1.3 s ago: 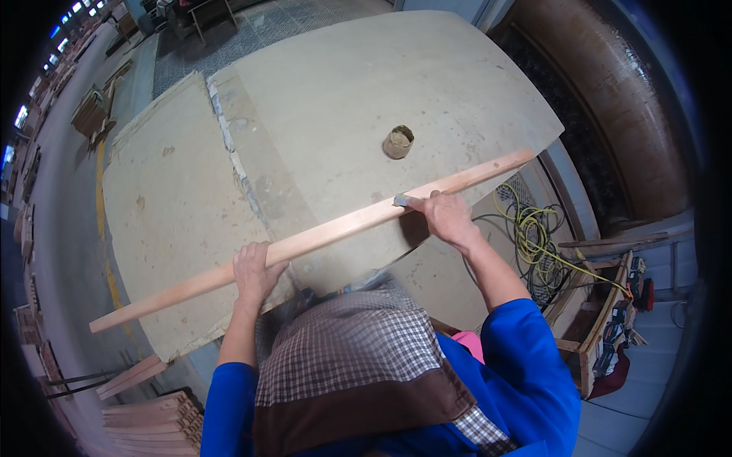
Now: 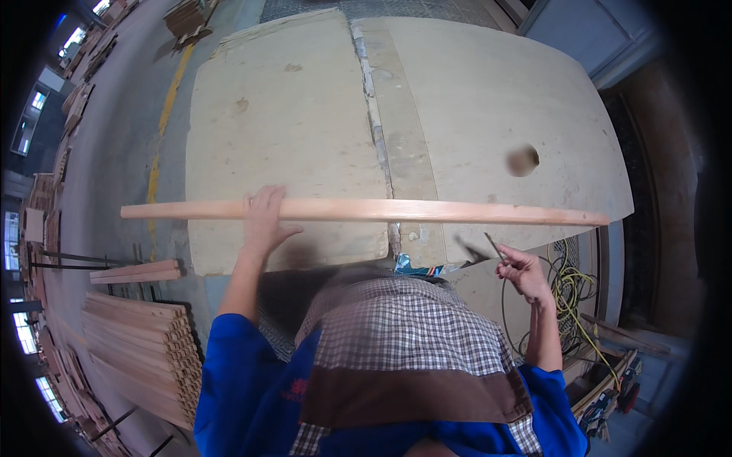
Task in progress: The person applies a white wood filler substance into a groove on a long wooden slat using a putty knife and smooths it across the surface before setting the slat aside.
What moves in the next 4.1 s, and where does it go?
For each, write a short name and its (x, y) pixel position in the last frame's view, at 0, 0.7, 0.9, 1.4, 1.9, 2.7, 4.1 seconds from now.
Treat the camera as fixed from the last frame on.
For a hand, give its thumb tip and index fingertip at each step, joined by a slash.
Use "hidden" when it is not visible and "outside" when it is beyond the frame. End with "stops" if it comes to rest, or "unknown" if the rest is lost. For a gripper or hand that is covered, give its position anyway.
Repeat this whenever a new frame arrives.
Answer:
long wooden slat: (366, 210) (395, 204) (395, 207) (383, 209) (351, 215) (358, 209) (363, 215)
metal putty knife: (499, 251) (459, 286) (464, 256) (459, 244) (395, 265) (318, 228) (384, 237)
left hand: (300, 229)/(284, 192) (302, 218)/(285, 202) (300, 220)/(283, 205) (373, 229)/(352, 206) (267, 245)/(247, 208) (220, 243)/(210, 223) (221, 247)/(208, 230)
right hand: (501, 272)/(497, 246) (456, 302)/(461, 279) (459, 272)/(463, 249) (453, 257)/(455, 233) (391, 287)/(399, 262) (331, 258)/(320, 228) (397, 262)/(388, 239)

